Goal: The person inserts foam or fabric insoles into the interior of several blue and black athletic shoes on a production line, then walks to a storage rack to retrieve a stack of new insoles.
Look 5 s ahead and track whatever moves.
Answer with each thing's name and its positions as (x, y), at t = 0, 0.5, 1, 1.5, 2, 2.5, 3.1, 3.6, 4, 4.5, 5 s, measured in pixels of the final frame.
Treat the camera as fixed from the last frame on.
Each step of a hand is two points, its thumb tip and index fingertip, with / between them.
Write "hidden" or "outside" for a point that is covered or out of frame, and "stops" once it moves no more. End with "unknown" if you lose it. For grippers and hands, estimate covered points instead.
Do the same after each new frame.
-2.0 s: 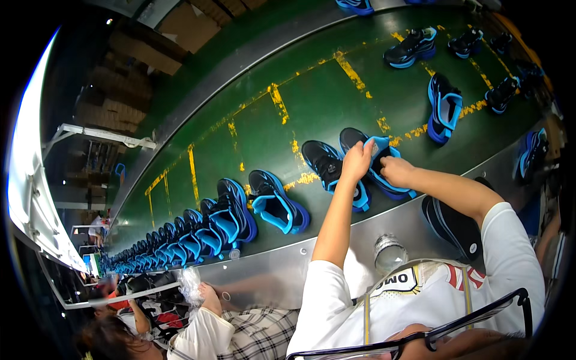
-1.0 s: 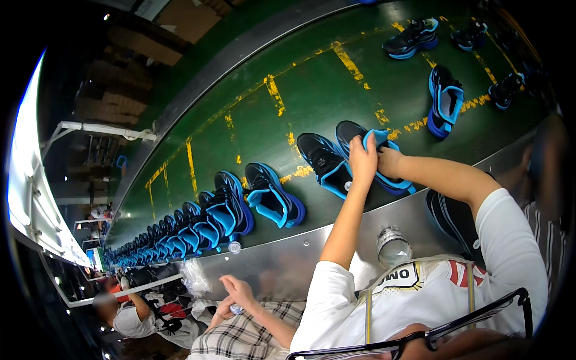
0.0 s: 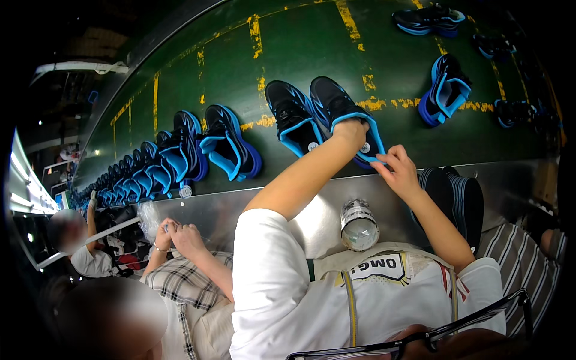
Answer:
black and blue athletic shoe: (347, 119) (345, 119) (346, 118) (370, 114) (373, 113) (366, 112) (369, 111) (371, 119) (366, 112) (367, 114) (376, 117)
black and blue athletic shoe: (445, 90) (445, 90) (445, 90) (445, 90) (445, 90) (445, 90) (445, 90) (445, 90) (445, 90) (444, 90) (412, 102)
black and blue insole: (365, 142) hidden hidden hidden hidden (382, 121) (381, 122) (391, 140) (377, 126) (381, 128) (388, 127)
left hand: (360, 134)/(362, 126) (363, 155)/(363, 152) (354, 108)/(339, 93) (392, 120)/(379, 98) (386, 110)/(374, 89) (372, 102)/(375, 85) (375, 109)/(366, 89) (382, 130)/(378, 123) (369, 105)/(358, 97) (364, 105)/(361, 100) (357, 94)/(355, 107)
right hand: (375, 166)/(380, 159) (377, 167)/(381, 160) (363, 131)/(351, 116) (378, 135)/(365, 126) (374, 127)/(365, 116) (387, 165)/(383, 134) (383, 159)/(382, 131) (405, 181)/(407, 171) (386, 155)/(387, 149) (428, 114)/(430, 111) (485, 192)/(493, 174)

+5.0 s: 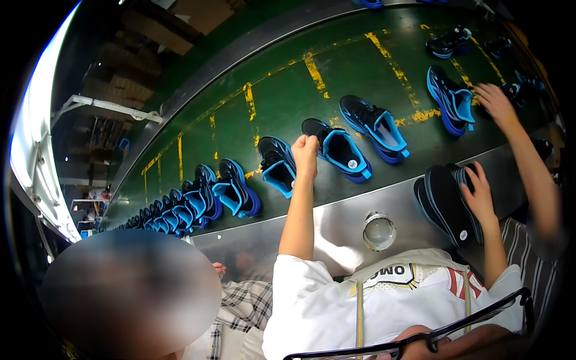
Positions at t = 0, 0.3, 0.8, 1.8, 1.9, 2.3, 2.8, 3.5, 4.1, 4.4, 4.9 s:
black and blue athletic shoe: (373, 129) (373, 129) (373, 129) (387, 136) (386, 136) (384, 137) (387, 137) (386, 135) (389, 129) stops
black and blue insole: (470, 193) (478, 196) (488, 193) (391, 137) (394, 138) (390, 138) (391, 140) hidden hidden hidden (394, 135)
left hand: (316, 135)/(317, 145) (343, 136)/(330, 124) (339, 133)/(334, 125) (383, 113)/(379, 119) (386, 123)/(378, 123) (380, 120)/(374, 121) (387, 122)/(375, 119) (390, 125)/(377, 118) (400, 134)/(390, 120) (398, 129)/(387, 115) (384, 113)/(370, 105)
right hand: (464, 188)/(467, 168) (481, 218)/(488, 188) (493, 214)/(502, 195) (395, 147)/(395, 144) (393, 151)/(396, 142) (397, 155)/(396, 153) (394, 152)/(392, 146) (391, 151)/(377, 144) unknown

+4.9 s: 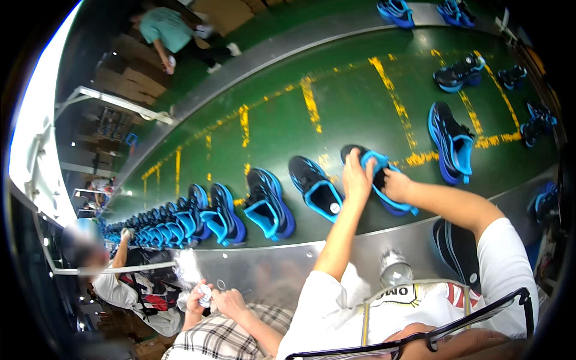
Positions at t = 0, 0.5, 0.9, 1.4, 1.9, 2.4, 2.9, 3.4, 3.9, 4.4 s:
black and blue athletic shoe: (451, 142) (451, 142) (451, 142) (451, 142) (451, 142) (451, 142) (451, 142) (451, 142) (445, 142) (445, 161)
black and blue insole: (382, 180) (385, 188) (393, 193) (400, 199) (399, 197) (399, 200) (397, 190) (392, 184) stops
black and blue insole: hidden hidden hidden hidden hidden hidden hidden (507, 235) (511, 233) (460, 170)
left hand: (372, 159)/(358, 149) (375, 168)/(371, 167) (404, 179)/(400, 181) (390, 196)/(388, 194) (391, 197)/(387, 195) (387, 197)/(386, 193) (382, 177)/(378, 165) (397, 131)/(391, 126) (453, 135)/(445, 118) (451, 147)/(437, 151)
right hand: (390, 195)/(390, 191) (397, 208)/(396, 195) (411, 210)/(412, 200) (412, 217)/(414, 210) (411, 215)/(414, 208) (411, 216)/(413, 209) (415, 224)/(416, 217) (478, 243)/(483, 226) (488, 260)/(500, 249) (471, 187)/(472, 187)

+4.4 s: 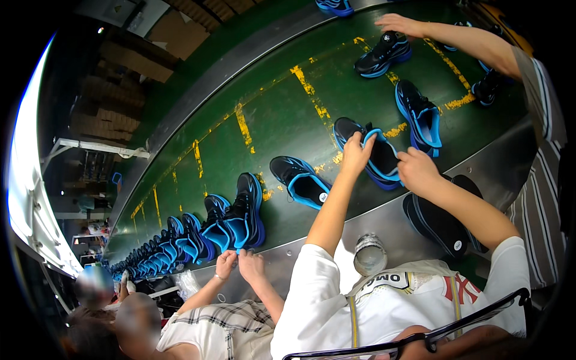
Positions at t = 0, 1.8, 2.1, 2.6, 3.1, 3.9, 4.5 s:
black and blue athletic shoe: (419, 117) (419, 117) (419, 117) (419, 117) (419, 117) (419, 117) (412, 136)
black and blue insole: (385, 158) (381, 151) (379, 151) (380, 158) (376, 158) (375, 150) (375, 150)
black and blue insole: hidden hidden hidden hidden (481, 187) (489, 190) (468, 145)
left hand: (375, 136)/(361, 144) (364, 128)/(368, 133) (360, 126)/(356, 127) (367, 144)/(357, 137) (355, 143)/(352, 141) (413, 115)/(401, 104) (410, 110)/(398, 116)
right hand: (402, 173)/(404, 172) (389, 164)/(388, 161) (390, 165)/(388, 164) (396, 178)/(396, 171) (398, 179)/(395, 167) (495, 214)/(500, 191) (466, 144)/(465, 146)

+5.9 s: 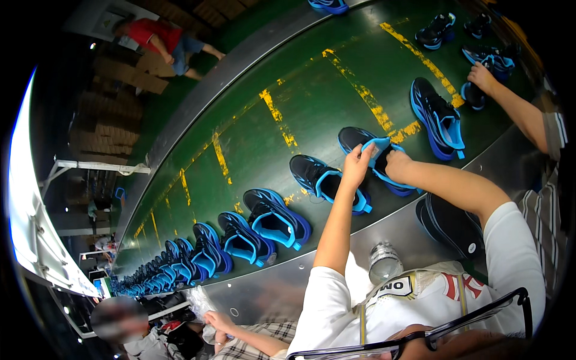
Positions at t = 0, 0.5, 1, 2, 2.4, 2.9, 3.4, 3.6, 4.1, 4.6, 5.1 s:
black and blue insole: (384, 162) (387, 165) (396, 174) (382, 169) (389, 174) (392, 162) (384, 165) stops
black and blue insole: hidden hidden hidden hidden hidden hidden hidden hidden hidden (468, 188) (514, 191)
left hand: (373, 144)/(371, 155) (376, 152)/(364, 141) (378, 166)/(369, 155) (371, 157)/(358, 146) (371, 159)/(363, 154) (387, 161)/(384, 163) (428, 239)/(426, 236) (424, 236)/(424, 229) (433, 228)/(429, 224) (436, 222)/(435, 220) (444, 123)/(440, 97)
right hand: (393, 174)/(396, 170) (400, 190)/(407, 183) (418, 206)/(416, 197) (384, 196)/(374, 164) (413, 201)/(411, 191) (406, 188)/(404, 173) (461, 213)/(464, 188) (465, 212)/(467, 189) (468, 209)/(474, 189) (476, 218)/(481, 190) (507, 207)/(510, 188)

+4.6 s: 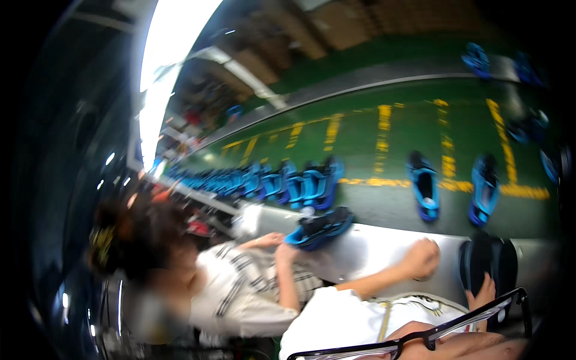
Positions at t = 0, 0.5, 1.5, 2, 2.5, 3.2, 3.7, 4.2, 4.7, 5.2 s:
black and blue athletic shoe: (484, 189) (490, 190) (471, 195) (473, 197) (473, 198) (472, 193) (473, 193) (479, 193) (467, 193) (461, 185)
black and blue athletic shoe: hidden hidden hidden (531, 164) (531, 164) (531, 164) (531, 164) (516, 183) (501, 187) (498, 189)
black and blue insole: (481, 264) (508, 277) (476, 197) (478, 200) (478, 205) (479, 205) (478, 202) (483, 201) (469, 198) (463, 195)
black and blue insole: hidden hidden hidden hidden hidden hidden hidden hidden (528, 274) (545, 222)
left hand: (438, 255)/(438, 251) (491, 196)/(496, 174) (472, 179)/(470, 175) (474, 182)/(472, 179) (475, 181)/(472, 175) (475, 192)/(474, 178) (475, 181)/(474, 175) (477, 176)/(476, 170) (470, 171)/(471, 166) (510, 180)/(506, 164)
right hand: (473, 295)/(490, 273) (495, 287)/(507, 273) (476, 204)/(478, 202) (480, 214)/(481, 214) (480, 218)/(481, 217) (483, 227)/(486, 221) (515, 211)/(524, 196) (520, 215)/(519, 210) (520, 294)/(535, 270) (549, 236)/(549, 233)

